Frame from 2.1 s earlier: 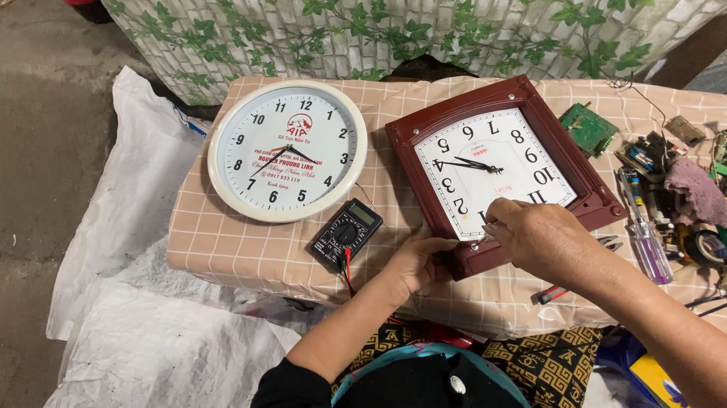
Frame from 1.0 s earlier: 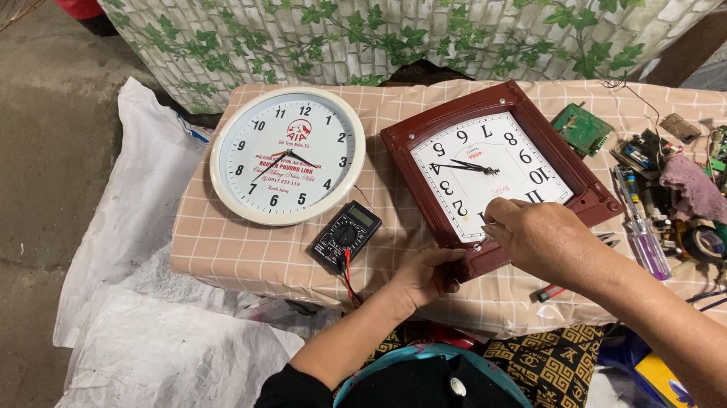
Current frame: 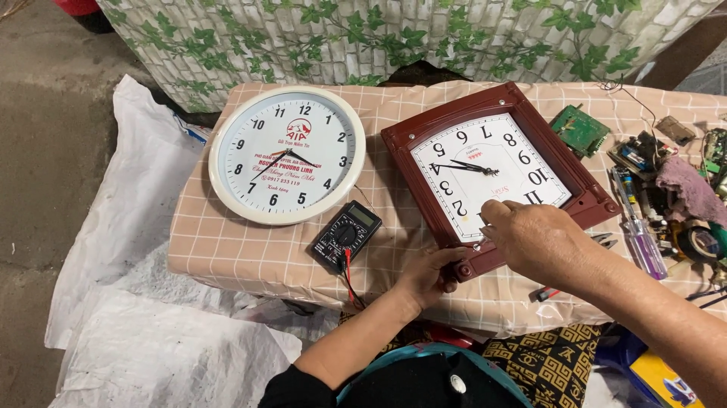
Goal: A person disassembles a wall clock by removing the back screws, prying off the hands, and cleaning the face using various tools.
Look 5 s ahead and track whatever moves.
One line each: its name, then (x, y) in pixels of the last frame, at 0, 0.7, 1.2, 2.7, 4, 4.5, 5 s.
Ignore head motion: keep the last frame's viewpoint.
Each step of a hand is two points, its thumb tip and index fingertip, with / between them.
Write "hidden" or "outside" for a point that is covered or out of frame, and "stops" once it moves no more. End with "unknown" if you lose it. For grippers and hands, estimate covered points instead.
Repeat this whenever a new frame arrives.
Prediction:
left hand: (468, 249)/(465, 252) (467, 249)/(463, 251) (467, 249)/(461, 251) (469, 252)/(465, 252) (467, 258)/(464, 257) (472, 257)/(475, 246) (487, 264)/(491, 254)
right hand: (494, 234)/(496, 230) (492, 235)/(489, 231) (489, 236)/(488, 236) (484, 239)/(500, 227) (516, 252)/(488, 240) (520, 264)/(494, 252) (502, 266)/(487, 245)

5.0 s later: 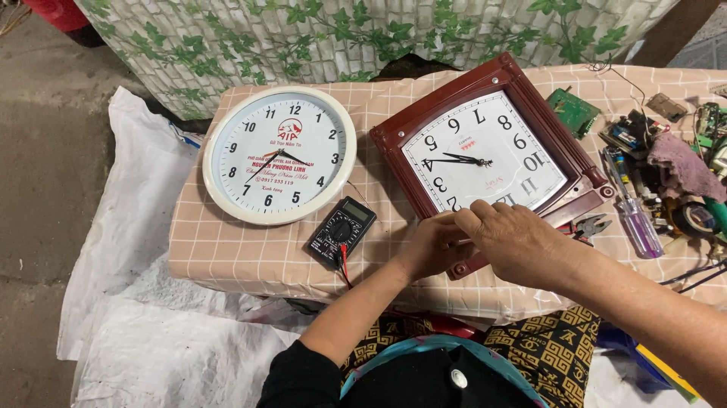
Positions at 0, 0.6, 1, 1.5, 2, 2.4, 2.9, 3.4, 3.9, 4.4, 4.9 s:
clear-handled screwdriver: hidden hidden hidden hidden hidden hidden hidden (483, 239) (593, 217) (628, 211) (628, 219)
left hand: (476, 250)/(478, 241) (472, 250)/(469, 250) (467, 247)/(463, 245) (459, 252)/(467, 245) (465, 252)/(470, 246) (466, 264)/(467, 240) (466, 260)/(468, 248) (470, 251)/(465, 251) (463, 224)/(470, 228) (467, 218)/(476, 236) (451, 214)/(450, 217)
right hand: (490, 251)/(473, 231) (480, 240)/(481, 236) (483, 252)/(477, 247) (491, 256)/(479, 255) (473, 254)/(475, 237) (479, 242)/(480, 241) (493, 248)/(481, 253) (513, 232)/(511, 249) (626, 240)/(642, 225) (649, 244)/(654, 245) (656, 255)/(656, 251)

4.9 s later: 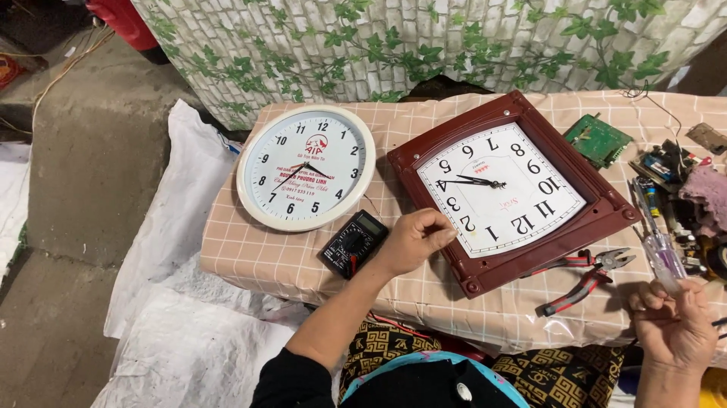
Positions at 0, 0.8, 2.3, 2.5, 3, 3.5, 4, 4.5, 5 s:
square maroon wall clock: (507, 189) (507, 189) (505, 188) (505, 190) (498, 198) (492, 200) (483, 202) stops
clear-handled screwdriver: (655, 255) (650, 272) (651, 271) (653, 271) (649, 268) (535, 193) (403, 170) stops
left hand: (455, 234)/(455, 237) (415, 243)/(415, 244) (407, 151)/(413, 158) (407, 159)/(407, 157) (397, 187)/(400, 185) (403, 210)/(399, 202) (400, 211)/(402, 201) (399, 212)/(401, 199) (401, 214)/(404, 206)
right hand: (685, 296)/(686, 292) (674, 302)/(673, 287) (677, 296)/(674, 284) (676, 295)/(677, 283) (675, 292)/(675, 282) (583, 176)/(584, 161) (412, 167)/(408, 160) stops

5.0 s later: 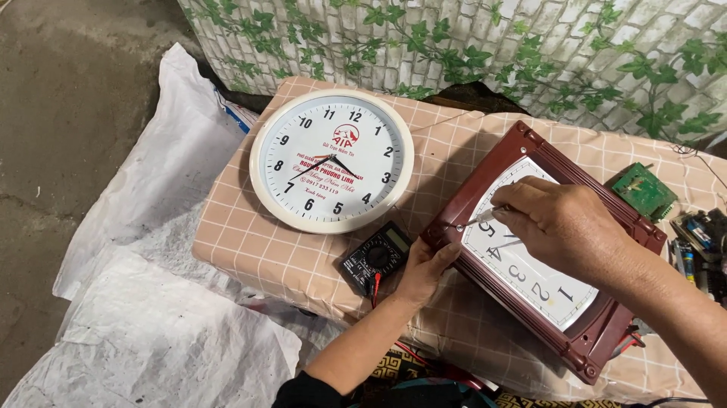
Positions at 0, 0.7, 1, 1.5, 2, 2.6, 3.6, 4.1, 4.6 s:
square maroon wall clock: (542, 248) (564, 266) stops
clear-handled screwdriver: (488, 215) (515, 245) (516, 248) (515, 249) (509, 251) (503, 248) (510, 250) stops
small silver screw: (459, 228) (484, 256) stops
left hand: (456, 248)/(456, 236) (481, 285)/(483, 256) (480, 285)/(482, 254) (480, 284)/(484, 252) (481, 284)/(479, 261) stops
right hand: (498, 213)/(492, 204) (524, 250)/(521, 237) (529, 253)/(524, 238) (528, 254)/(523, 240) (514, 258)/(512, 246) (516, 243)/(522, 230) (524, 251)/(533, 248) (550, 259)/(518, 256) (541, 259)/(533, 239)

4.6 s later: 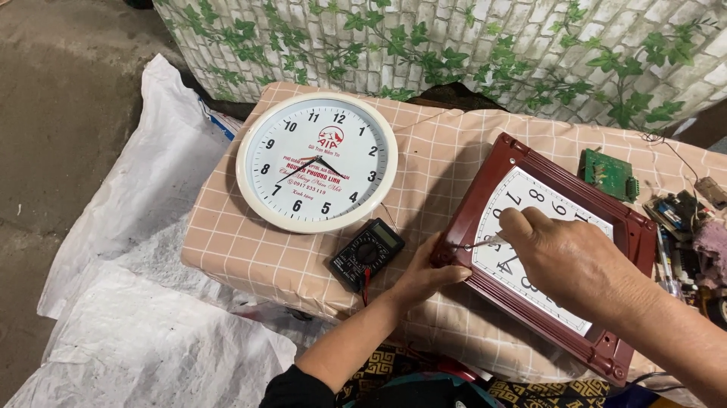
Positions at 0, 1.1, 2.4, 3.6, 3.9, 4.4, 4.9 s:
clear-handled screwdriver: (493, 240) (488, 243) (486, 244) (485, 245) (486, 244) (483, 245) (474, 247)
right hand: (524, 244)/(515, 226) (532, 248)/(506, 250) (510, 242)/(497, 244) (517, 247)/(496, 228) (504, 244)/(486, 229) (505, 247)/(489, 242) (504, 252)/(487, 230)

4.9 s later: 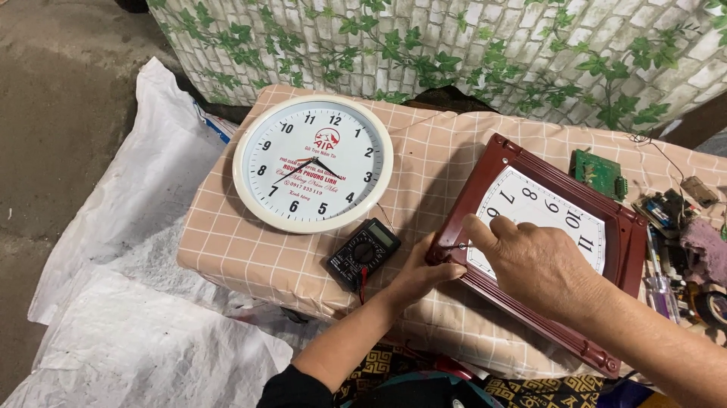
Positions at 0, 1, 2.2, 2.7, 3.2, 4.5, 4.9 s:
clear-handled screwdriver: (469, 244) (483, 241) (456, 238) (448, 242) (447, 236) (451, 242) (424, 283)
left hand: (464, 269)/(463, 251) (463, 269)/(463, 244) (455, 264)/(449, 243) (461, 264)/(451, 250) (462, 265)/(450, 251) (456, 258)/(446, 236) (435, 222)/(443, 222)
right hand: (498, 249)/(481, 228) (494, 241)/(502, 225) (466, 246)/(464, 231) (459, 244)/(453, 235) (460, 242)/(457, 235) (466, 254)/(468, 245) (448, 276)/(448, 270)

